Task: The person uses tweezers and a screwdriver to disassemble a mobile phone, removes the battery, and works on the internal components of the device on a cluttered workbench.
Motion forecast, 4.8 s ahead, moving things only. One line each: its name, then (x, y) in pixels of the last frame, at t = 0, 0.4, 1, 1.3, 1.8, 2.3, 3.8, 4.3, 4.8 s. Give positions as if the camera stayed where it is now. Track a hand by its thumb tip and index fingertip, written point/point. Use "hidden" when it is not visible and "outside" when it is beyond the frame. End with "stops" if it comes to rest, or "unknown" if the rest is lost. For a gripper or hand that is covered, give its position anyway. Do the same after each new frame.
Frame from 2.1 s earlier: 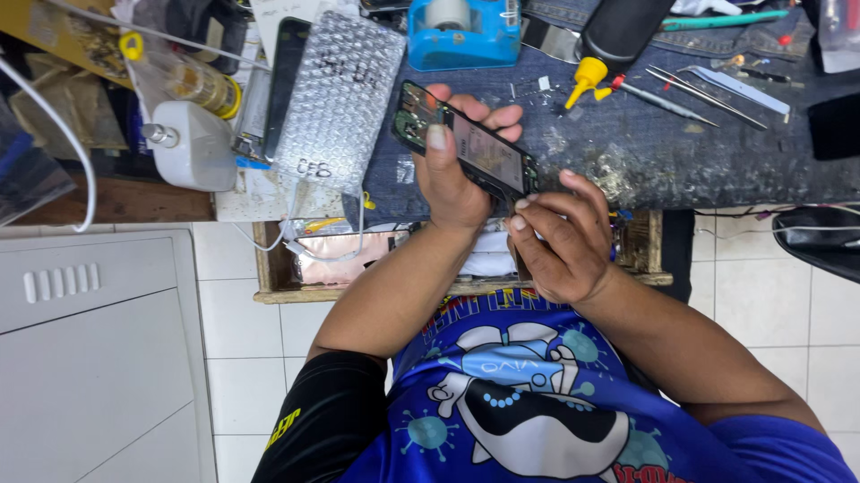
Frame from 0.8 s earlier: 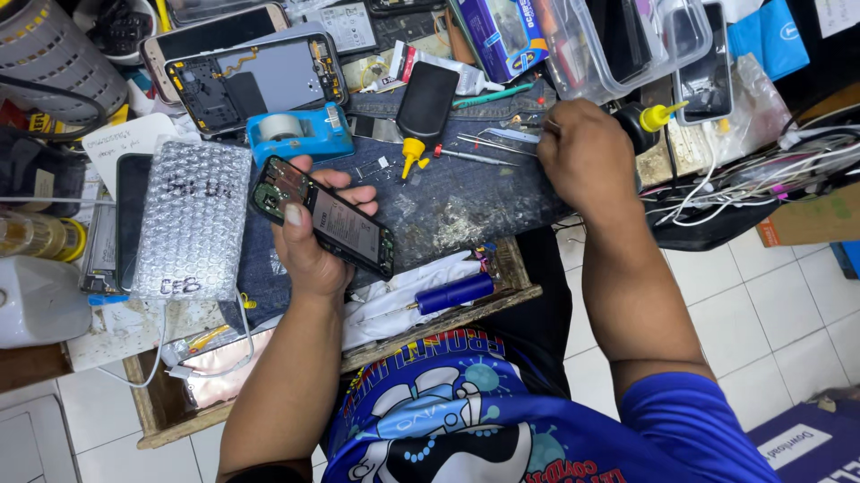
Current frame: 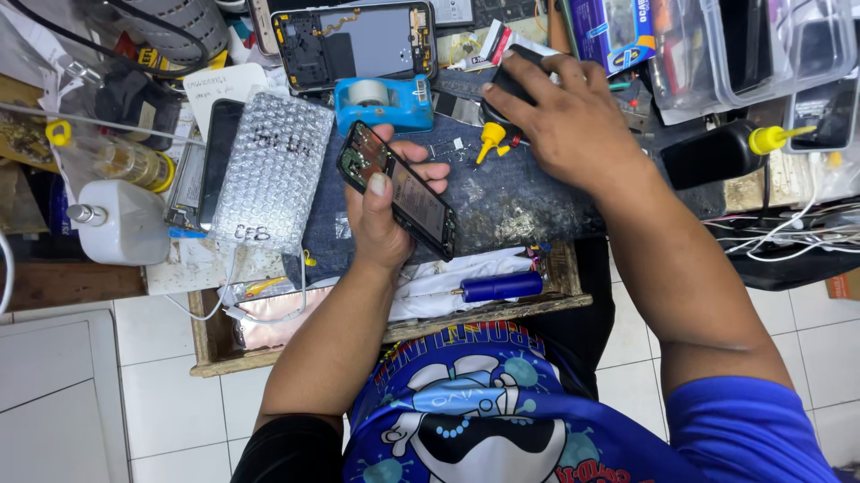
opened black smartphone with exposed battery: (398, 190) (391, 193) (382, 186) (379, 190) (374, 182) (381, 189) (396, 190) stops
black squeeze bottle with yellow nozzle and dangling cap: (513, 91) (494, 96) (512, 54) stops
silver metal tweezers: (584, 141) (584, 141) (584, 141) (584, 141) (575, 142) hidden (473, 274) (493, 270) (485, 258)
left hand: (378, 177)/(388, 127) (367, 175)/(379, 130) (347, 174)/(371, 125) (318, 186)/(374, 129) (309, 172)/(366, 118) (314, 176)/(370, 122) (374, 231)/(378, 137) (342, 220)/(373, 133) (356, 223)/(397, 139)
right hand: (534, 125)/(494, 92) (515, 126)/(479, 64) (588, 56)/(599, 45) (598, 150)/(605, 139) (594, 147)/(597, 139) (597, 146)/(606, 139) (450, 263)/(455, 257) (461, 262)/(465, 252) (453, 254)/(451, 240)

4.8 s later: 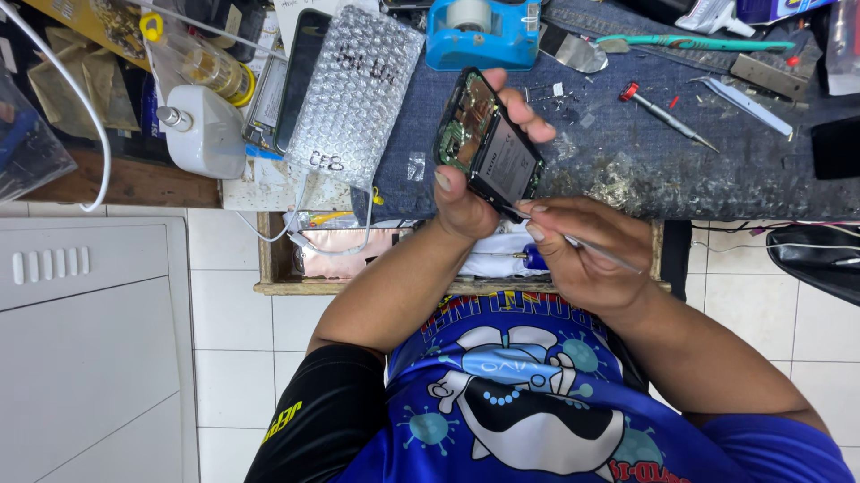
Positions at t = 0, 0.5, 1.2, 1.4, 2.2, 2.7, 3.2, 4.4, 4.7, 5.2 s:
opened black smartphone with exposed battery: (489, 146) (466, 146) (474, 150) (472, 146) (463, 140) (490, 138) (491, 146) (498, 139) (498, 142) (506, 153)
silver metal tweezers: (575, 240) (523, 270) (591, 268) (567, 276) (568, 262) (609, 260) (603, 275) (644, 219) (652, 247) (657, 267)
left hand: (437, 176)/(496, 85) (425, 172)/(441, 93) (453, 172)/(461, 90) (444, 162)/(449, 92) (420, 146)/(441, 85) (449, 151)/(491, 74) (464, 175)/(485, 93) (498, 142)/(492, 93) (483, 145)/(492, 89) (485, 169)/(503, 102)
right hand: (533, 227)/(536, 212) (503, 229)/(507, 226) (524, 239)/(534, 228) (514, 227)/(525, 225) (514, 224)/(515, 210) (531, 225)/(544, 203) (530, 228)/(539, 221) (549, 196)/(553, 183) (557, 225)/(556, 194) (568, 243)/(575, 227)

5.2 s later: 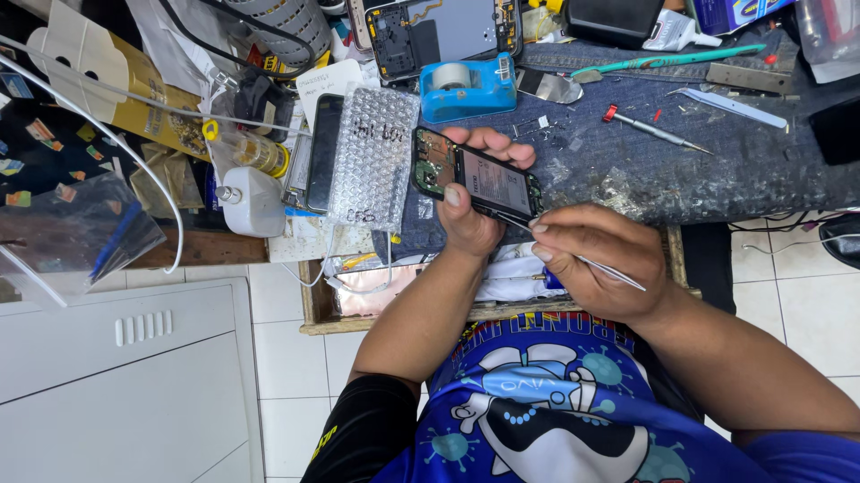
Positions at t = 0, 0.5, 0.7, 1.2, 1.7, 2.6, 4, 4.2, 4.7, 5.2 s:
opened black smartphone with exposed battery: (476, 178) (472, 175) (472, 177) (469, 176) (471, 170) (488, 166) (502, 179) (500, 180) (511, 181) (501, 180)
silver metal tweezers: (571, 252) (554, 261) (550, 265) (555, 247) (543, 257) (574, 236) (570, 255) (566, 255) (611, 231) (583, 247)
left hand: (454, 194)/(470, 137) (453, 188)/(461, 136) (464, 183)/(462, 138) (449, 190)/(456, 137) (461, 175)/(457, 136) (484, 182)/(474, 116) (535, 214)/(480, 157) (532, 212)/(475, 157) (540, 218)/(497, 143) (504, 205)/(474, 131)
right hand: (537, 248)/(538, 233) (515, 237)/(519, 230) (520, 230)/(520, 221) (522, 245)/(528, 205) (509, 234)/(519, 214) (546, 234)/(559, 219) (542, 235)/(558, 225) (539, 233)/(558, 224) (579, 226)/(589, 211) (544, 244)/(562, 229)

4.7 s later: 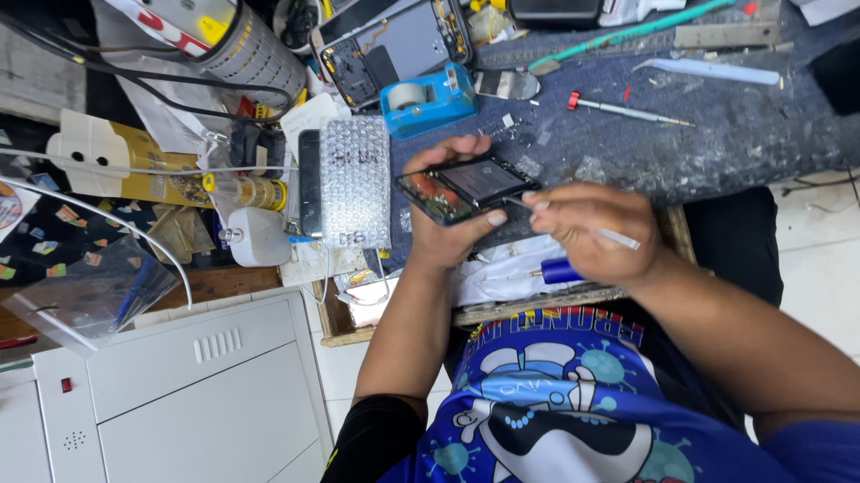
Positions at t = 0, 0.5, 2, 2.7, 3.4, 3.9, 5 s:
opened black smartphone with exposed battery: (468, 186) (455, 187) (448, 183) (445, 185) (454, 185) stops
silver metal tweezers: (571, 223) (542, 243) (533, 218) (521, 197) (546, 238) (526, 257) (534, 248)
left hand: (504, 218)/(446, 153) (456, 213)/(426, 145) (463, 203)/(427, 129) (461, 203)/(427, 133) (455, 212)/(427, 131) (462, 223)/(435, 151) (461, 227)/(440, 147)
right hand: (540, 221)/(544, 205) (508, 244)/(515, 229) (500, 219)/(487, 200) (489, 206)/(485, 193) (505, 243)/(511, 221) (479, 234)/(489, 219) (499, 246)/(508, 230)

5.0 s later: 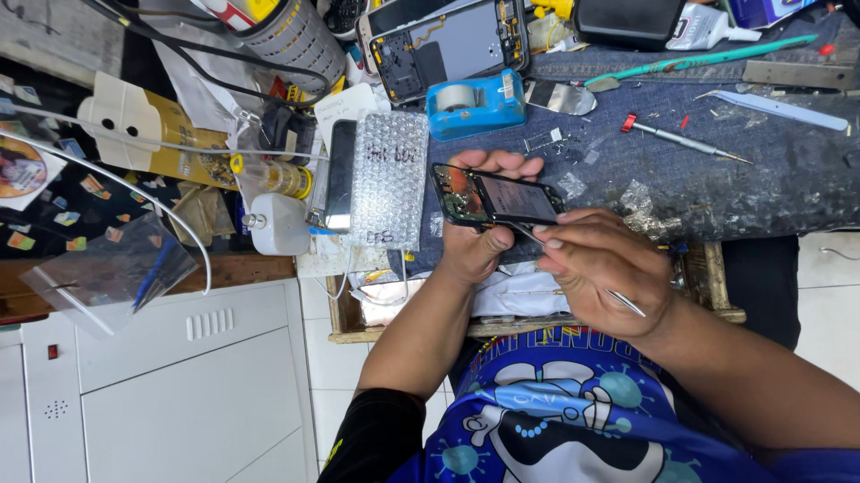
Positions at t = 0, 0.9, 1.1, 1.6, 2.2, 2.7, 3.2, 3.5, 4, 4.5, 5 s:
black squeeze bottle with yellow nozzle and dangling cap: (625, 20) (625, 20) (625, 20) (625, 20) (625, 20) (625, 20) (625, 20) (625, 20) (625, 6) (609, 115) (574, 196)
silver metal tweezers: (578, 268) (576, 259) (578, 267) (555, 281) (597, 262) (559, 286) (555, 281) (567, 252) (547, 247) (543, 261) (533, 263)
left hand: (501, 238)/(484, 154) (496, 233)/(487, 146) (504, 243)/(492, 153) (504, 242)/(483, 166) (508, 243)/(497, 160) (514, 242)/(481, 166) (515, 240)/(476, 163) (498, 215)/(468, 142) (469, 209)/(458, 133) (468, 208)/(472, 132) (467, 196)/(491, 128)
right hand: (540, 262)/(553, 247) (560, 274)/(567, 245) (556, 275)/(565, 251) (538, 278)/(540, 266) (562, 263)/(566, 251) (529, 265)/(536, 253) (528, 255)/(532, 246) (542, 247)/(537, 232) (613, 53)/outside (612, 167)/(599, 67) (573, 234)/(561, 155)

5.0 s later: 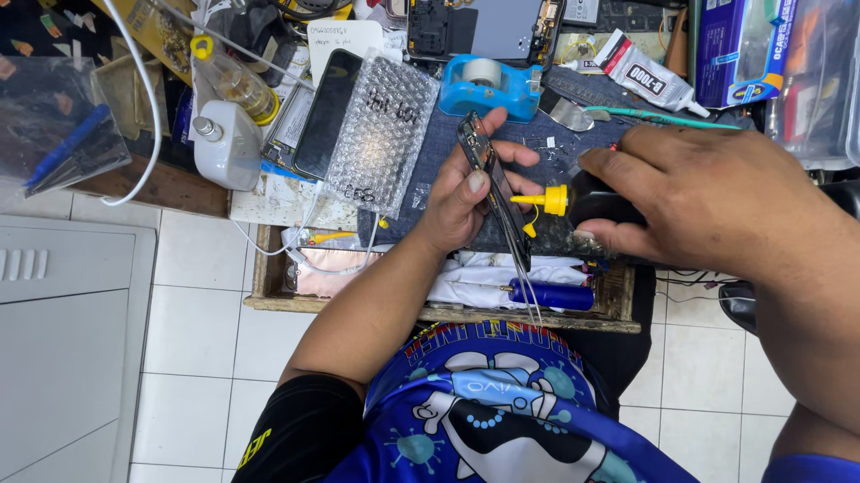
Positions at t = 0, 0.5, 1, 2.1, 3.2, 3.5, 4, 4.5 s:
opened black smartphone with exposed battery: (494, 190) (500, 182) (496, 175) (486, 187) (492, 175) (503, 178) (495, 180) (482, 169)
black squeeze bottle with yellow nozzle and dangling cap: (611, 203) (595, 195) (590, 202) (594, 233) (610, 245) (609, 241) (593, 228) (651, 72)
silver metal tweezers: (516, 258) (518, 264) (516, 254) (491, 251) (532, 232) (544, 242) (544, 253) (504, 213)
left hand: (481, 175)/(498, 115) (489, 177)/(514, 118) (487, 170)/(514, 120) (453, 160)/(513, 117) (483, 165)/(493, 121) (503, 174)/(500, 122) (497, 178)/(500, 126) (451, 143)/(493, 122)
right hand: (588, 237)/(597, 162) (573, 225)/(581, 153) (575, 231)/(581, 162) (580, 261)/(588, 193) (596, 271)/(608, 210) (597, 265)/(605, 210) (582, 259)/(588, 200) (664, 79)/(710, 38)

